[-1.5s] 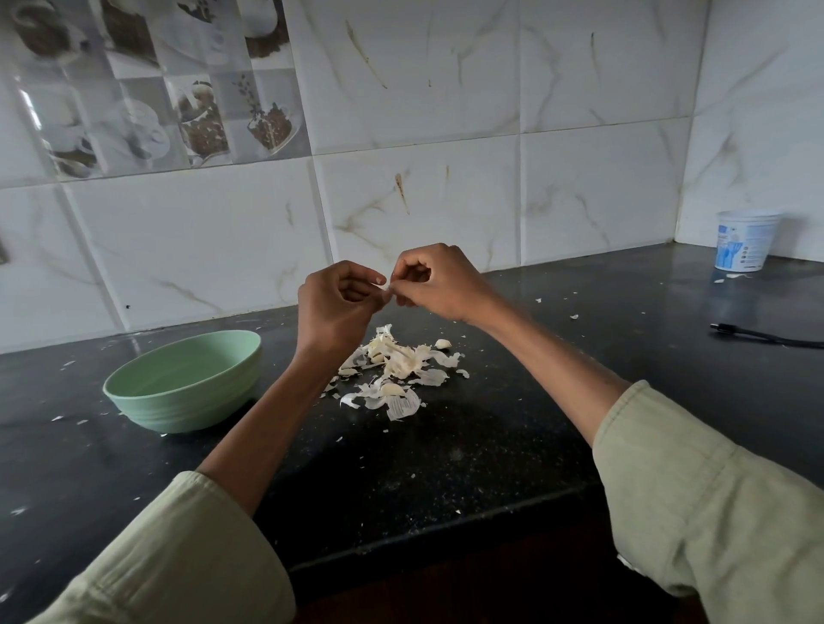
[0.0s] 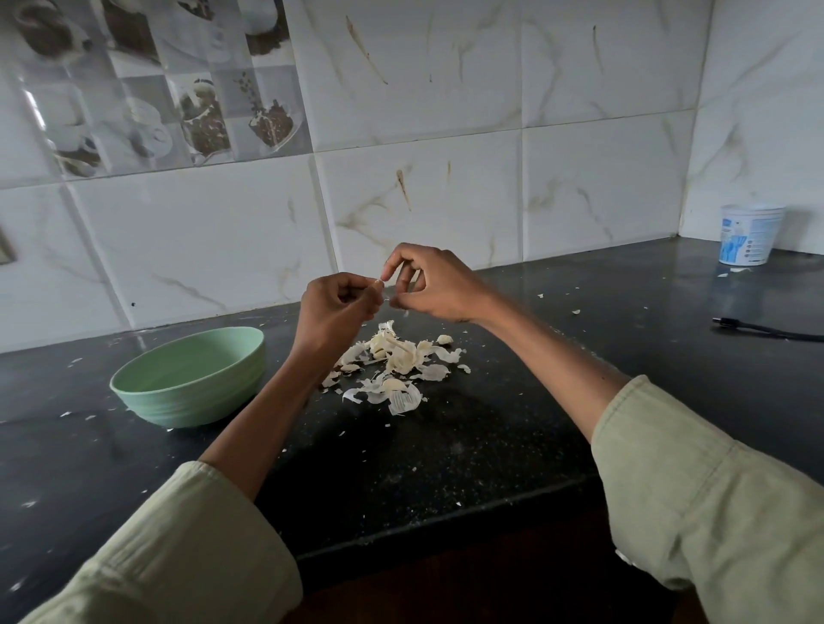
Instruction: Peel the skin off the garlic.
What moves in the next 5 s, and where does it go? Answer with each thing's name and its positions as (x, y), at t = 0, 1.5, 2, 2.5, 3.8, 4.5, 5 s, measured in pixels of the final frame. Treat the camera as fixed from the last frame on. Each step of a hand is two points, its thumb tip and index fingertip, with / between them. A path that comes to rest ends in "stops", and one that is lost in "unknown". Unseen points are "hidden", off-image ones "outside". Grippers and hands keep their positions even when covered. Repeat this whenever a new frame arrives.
left hand: (379, 286)/(378, 290) (389, 309)/(375, 306) (392, 305)/(377, 285) (381, 299)/(381, 292) (382, 292)/(377, 295) (369, 280)/(376, 291) (370, 283)/(378, 285)
right hand: (395, 305)/(389, 281) (396, 298)/(390, 294) (407, 298)/(393, 298) (384, 296)/(385, 293) (381, 308)/(394, 290) (382, 279)/(385, 287) (396, 269)/(393, 288)

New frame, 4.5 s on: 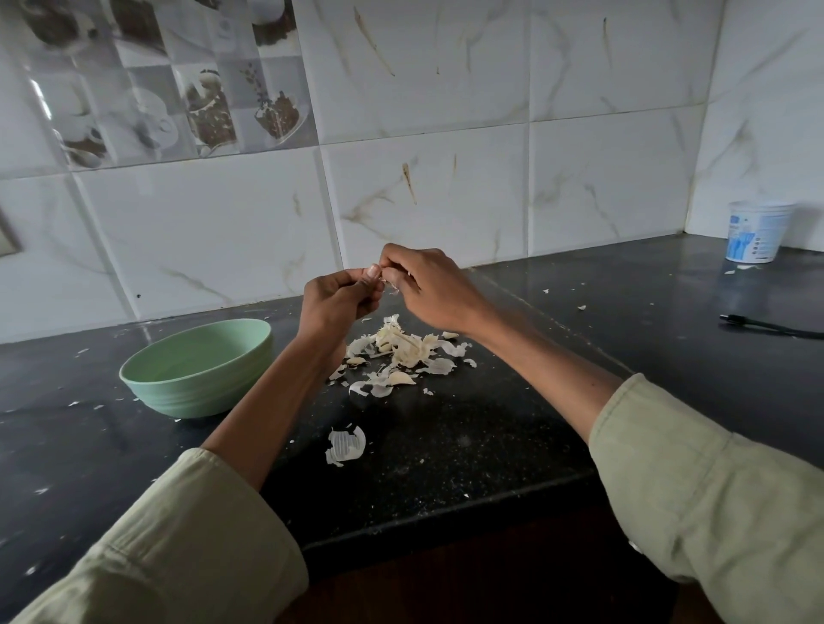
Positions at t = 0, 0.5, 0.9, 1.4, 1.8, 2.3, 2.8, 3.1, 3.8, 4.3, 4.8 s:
small garlic clove: (377, 272) (391, 273) (401, 275) (390, 287) (391, 294) hidden hidden hidden hidden hidden hidden
garlic clove: (449, 335) (449, 335) (449, 335) (449, 335) (449, 335) (449, 335) (449, 335) (448, 334) (409, 293) (406, 289) (414, 284)
left hand: (376, 273)/(383, 285) (377, 276)/(385, 279) (399, 321)/(392, 321) (358, 321)/(390, 318) (389, 307)/(383, 298) (277, 282)/(281, 293) (343, 308)/(359, 308) (380, 305)/(387, 325) (410, 304)/(400, 290) (407, 296)/(387, 274) (404, 291)/(398, 274)
right hand: (390, 273)/(392, 280) (404, 262)/(400, 282) (402, 268)/(408, 290) (399, 281)/(405, 298) (399, 290)/(398, 305) (408, 302)/(429, 321) (457, 332)/(444, 324) (444, 339)/(437, 330) (413, 295)/(412, 290) (412, 290)/(410, 291) (417, 286)/(413, 289)

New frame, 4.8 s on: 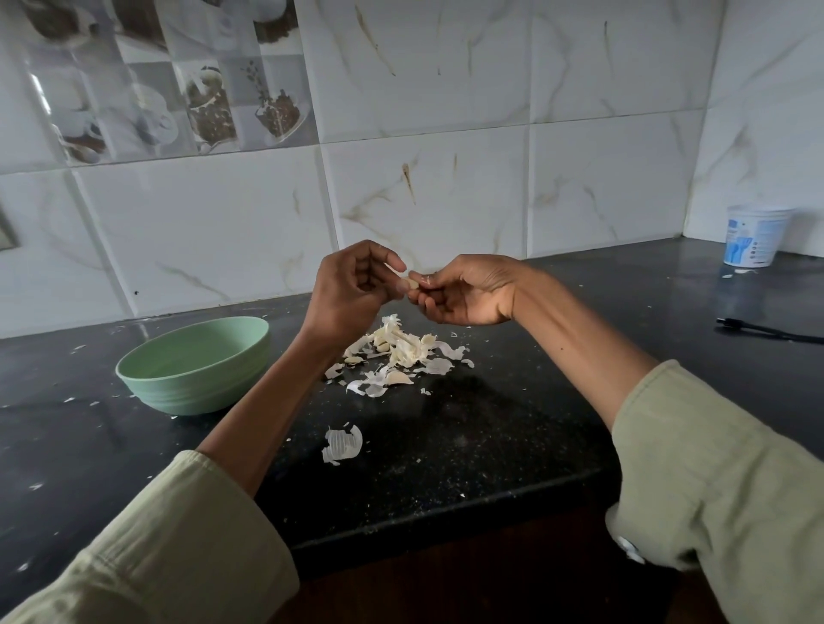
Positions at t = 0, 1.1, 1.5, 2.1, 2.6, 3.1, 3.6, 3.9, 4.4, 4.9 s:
garlic clove: (412, 283) (401, 283) (396, 280) (403, 267) (401, 278) (402, 278) (403, 271) (402, 275) (397, 282) hidden
left hand: (402, 291)/(396, 273) (391, 295)/(378, 275) (395, 287)/(382, 270) (373, 287)/(385, 275) (404, 281)/(388, 287) (394, 281)/(391, 290) (399, 308)/(394, 303) (386, 320)/(393, 315) (378, 251)/(390, 288) (287, 287)/(290, 297)
right hand: (416, 285)/(411, 289) (400, 283)/(405, 282) (398, 277)/(398, 276) (411, 266)/(406, 267) (404, 272)/(403, 274) (397, 271)/(406, 271) (403, 267)/(406, 269) (406, 283)/(402, 270) (400, 292)/(402, 274) (427, 335)/(426, 323)

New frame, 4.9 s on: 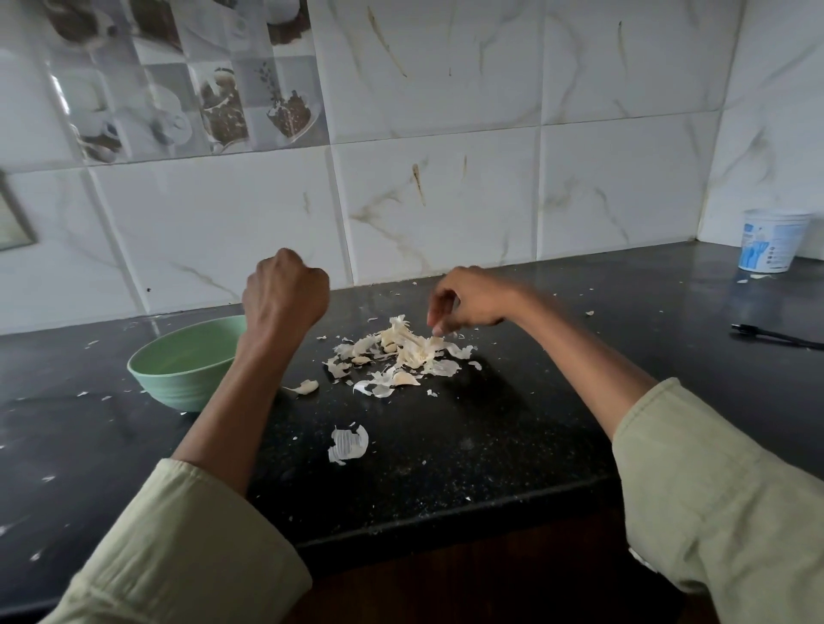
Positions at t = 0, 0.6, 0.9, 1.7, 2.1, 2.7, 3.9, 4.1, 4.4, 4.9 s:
plump garlic clove: hidden (421, 315) (416, 298) (411, 292) (404, 291) (393, 295) hidden hidden hidden hidden
large white piece of garlic skin: (348, 444) (348, 444) (348, 444) (348, 444) (348, 444) (348, 444) (348, 444) (348, 444) (375, 403) (382, 375)
left hand: (296, 286)/(298, 296) (319, 277)/(314, 303) (417, 305)/(406, 296) (411, 306)/(399, 291) (400, 296)/(401, 292) (381, 302)/(395, 292) (423, 340)/(388, 346) (370, 426)/(356, 388) (357, 398)/(370, 394) (394, 310)/(406, 311)
right hand: (434, 336)/(434, 324) (422, 321)/(430, 309) (419, 301)/(422, 293) (419, 306)/(413, 286) (397, 290)/(409, 295) (438, 276)/(442, 279) (440, 322)/(450, 321) (435, 318)/(447, 316) (434, 324)/(444, 322) (433, 324)/(438, 319)

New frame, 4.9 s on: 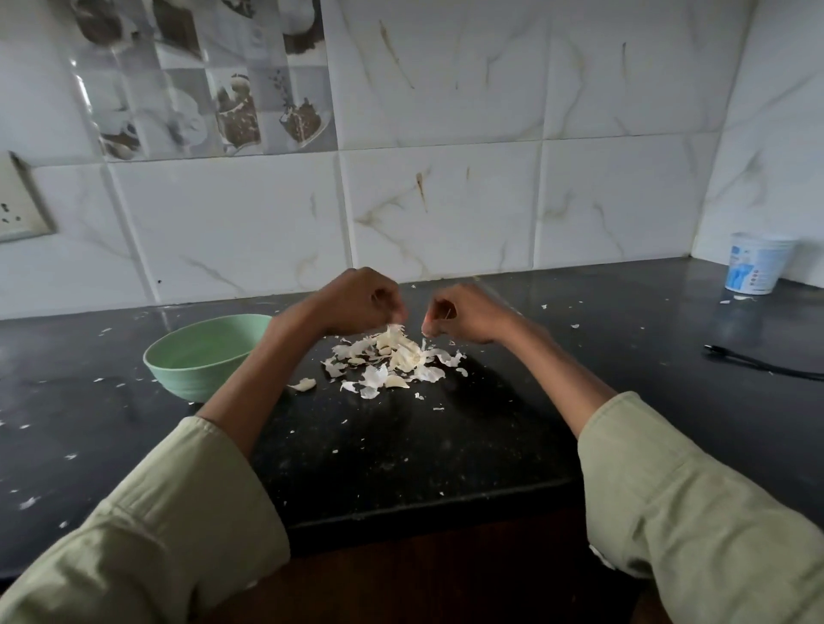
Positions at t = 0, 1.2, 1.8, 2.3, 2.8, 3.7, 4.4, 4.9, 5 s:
plump garlic clove: hidden hidden (393, 291) (390, 279) (380, 286) (394, 280) (376, 281) (389, 279) (392, 288)
left hand: (389, 317)/(400, 318) (390, 294)/(385, 317) (392, 293)/(389, 292) (380, 286)/(379, 278) (385, 286)/(372, 279) (384, 282)/(384, 293) (374, 274)/(376, 307) (378, 275)/(387, 303) (385, 292)/(390, 302)
right hand: (425, 330)/(431, 326) (430, 340)/(432, 338) (392, 285)/(397, 299) (389, 284)/(399, 284) (384, 284)/(390, 291) (402, 283)/(396, 284) (380, 279)/(388, 290) (397, 279)/(391, 284) (401, 282)/(396, 284)

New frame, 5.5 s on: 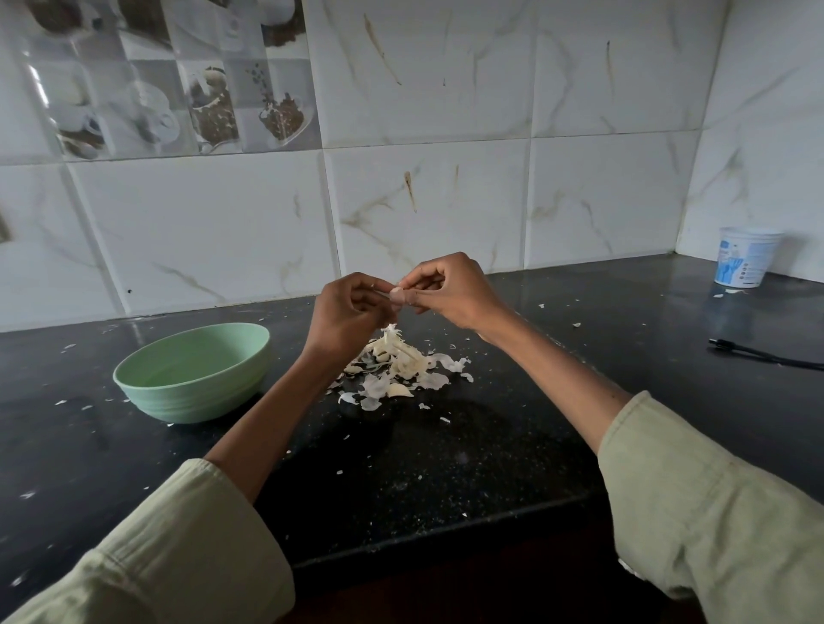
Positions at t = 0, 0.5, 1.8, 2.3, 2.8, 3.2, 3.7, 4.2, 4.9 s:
plump garlic clove: (395, 295) (390, 290) (390, 294) (388, 298) (388, 298) (391, 294) (393, 289) (378, 280) (390, 284)
left hand: (394, 311)/(390, 294) (396, 291)/(386, 284) (390, 295)/(387, 292) (381, 295)/(394, 307) (384, 294)/(398, 304) (386, 290)/(394, 294) (386, 293)/(384, 298) (375, 286)/(378, 291) (380, 289)/(398, 293)
right hand: (394, 299)/(401, 290) (403, 289)/(404, 285) (409, 341)/(420, 320) (398, 303)/(392, 287) (398, 306)/(403, 288) (417, 295)/(414, 289) (405, 292)/(410, 290) (392, 305)/(401, 293) (400, 283)/(401, 269)

